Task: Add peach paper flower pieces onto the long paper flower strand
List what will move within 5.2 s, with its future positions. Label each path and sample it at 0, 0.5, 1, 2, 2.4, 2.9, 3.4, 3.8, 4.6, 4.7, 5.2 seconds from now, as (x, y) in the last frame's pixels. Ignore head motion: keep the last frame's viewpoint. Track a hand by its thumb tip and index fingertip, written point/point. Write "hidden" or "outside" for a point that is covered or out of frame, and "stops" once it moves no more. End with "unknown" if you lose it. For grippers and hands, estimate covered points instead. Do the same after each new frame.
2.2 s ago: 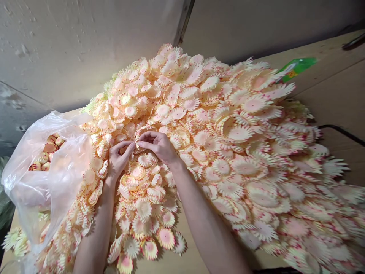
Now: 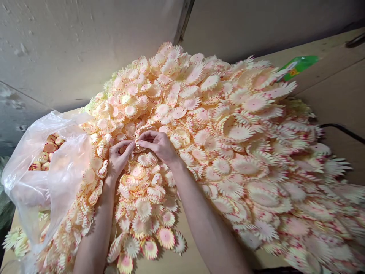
small peach paper flower piece: (136, 143) (135, 142) (134, 143) (131, 145) (130, 146) (136, 137) (136, 136) (135, 138) (136, 136) (137, 135) (139, 135)
left hand: (135, 143)/(136, 144) (130, 143)/(135, 142) (131, 143)/(132, 142) (125, 140)/(129, 139) (126, 141)/(131, 140) (126, 150)/(130, 142) (125, 150)/(129, 142) (127, 150)/(131, 142) (128, 149)/(129, 141) (129, 150)/(129, 140) (128, 144)/(126, 138)
right hand: (137, 143)/(139, 141) (137, 144)/(138, 141) (136, 148)/(136, 143) (133, 154)/(133, 144) (134, 152)/(133, 147) (138, 140)/(138, 136) (140, 138)/(139, 135) (136, 139)/(135, 139) (137, 138)/(136, 140) (140, 134)/(139, 138) (146, 127)/(142, 139)

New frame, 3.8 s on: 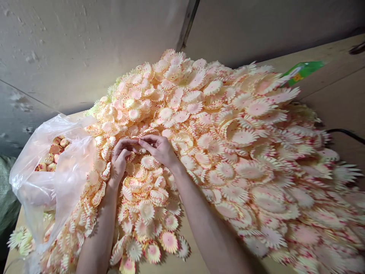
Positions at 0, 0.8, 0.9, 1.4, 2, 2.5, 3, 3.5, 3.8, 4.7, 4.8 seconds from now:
left hand: (130, 152)/(135, 145) (132, 152)/(133, 144) (133, 153)/(133, 143) (131, 146)/(129, 141) (136, 146)/(125, 144) (132, 143)/(130, 144) (132, 142)/(130, 143) (131, 142)/(130, 144) (132, 142)/(130, 144) (128, 141)/(129, 141) (125, 140)/(128, 141)
right hand: (140, 142)/(138, 142) (141, 141)/(140, 142) (144, 137)/(142, 141) (150, 130)/(146, 142) (143, 139)/(143, 146) (140, 147)/(140, 145) (140, 147)/(140, 145) (146, 135)/(145, 139) (146, 136)/(145, 139) (143, 140)/(142, 129) (142, 143)/(139, 133)

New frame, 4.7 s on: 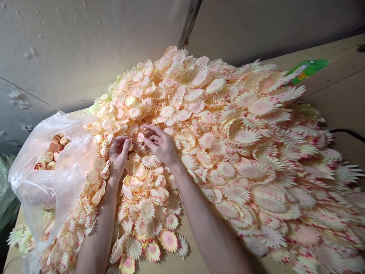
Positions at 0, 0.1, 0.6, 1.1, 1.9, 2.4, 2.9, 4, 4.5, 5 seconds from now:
pink-tipped peach paper flower piece: (169, 241) (169, 241) (169, 241) (169, 241) (169, 241) (177, 231) (160, 172) (141, 146) (141, 145) (142, 142)
left hand: (129, 139)/(129, 140) (126, 139)/(128, 139) (124, 139)/(128, 139) (125, 139)/(128, 140) (127, 140)/(129, 141) (128, 145)/(130, 142) (130, 144)/(131, 142) (142, 152)/(140, 142) (142, 150)/(140, 141) (139, 145)/(138, 143)
right hand: (144, 139)/(143, 128) (142, 141)/(140, 131) (147, 141)/(142, 127) (152, 133)/(153, 121) (148, 212)/(157, 213) (173, 227)/(182, 229) (152, 160)/(155, 163) (143, 149)/(141, 148) (143, 149)/(142, 149) (144, 146)/(144, 148)

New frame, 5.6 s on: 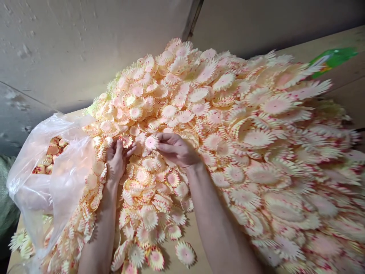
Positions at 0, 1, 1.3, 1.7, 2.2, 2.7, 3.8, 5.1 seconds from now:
pink-tipped peach paper flower piece: (151, 142) (141, 145) (142, 145) (140, 146) (141, 144) (143, 145) (143, 145) (135, 144)
left hand: (124, 141)/(124, 143) (135, 146)/(137, 146) (140, 149)/(138, 147) (133, 145)/(134, 149) (139, 149)/(137, 147) (140, 149)/(138, 148) (139, 148)/(137, 148) (134, 143)/(127, 138)
right hand: (156, 146)/(155, 148) (144, 151)/(142, 150) (143, 149)/(142, 149) (144, 146)/(143, 150) (143, 152)/(141, 149) (144, 150)/(142, 149) (146, 146)/(147, 150) (156, 145)/(166, 152)

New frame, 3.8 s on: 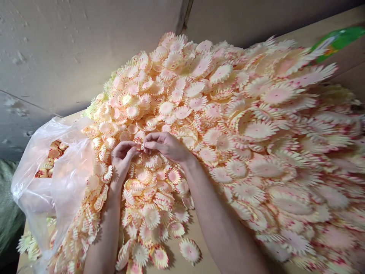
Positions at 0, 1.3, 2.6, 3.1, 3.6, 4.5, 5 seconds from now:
pink-tipped peach paper flower piece: (140, 145) (132, 143) (141, 144) stops
left hand: (137, 147)/(135, 147) (132, 143)/(125, 138) (141, 150)/(141, 139) (133, 144)/(133, 140) (138, 146)/(135, 143) stops
right hand: (144, 145)/(145, 149) (153, 144)/(164, 149) (143, 146)/(142, 147) (144, 146)/(145, 148) (142, 146)/(140, 147) (142, 151)/(140, 146) (142, 151)/(144, 146)

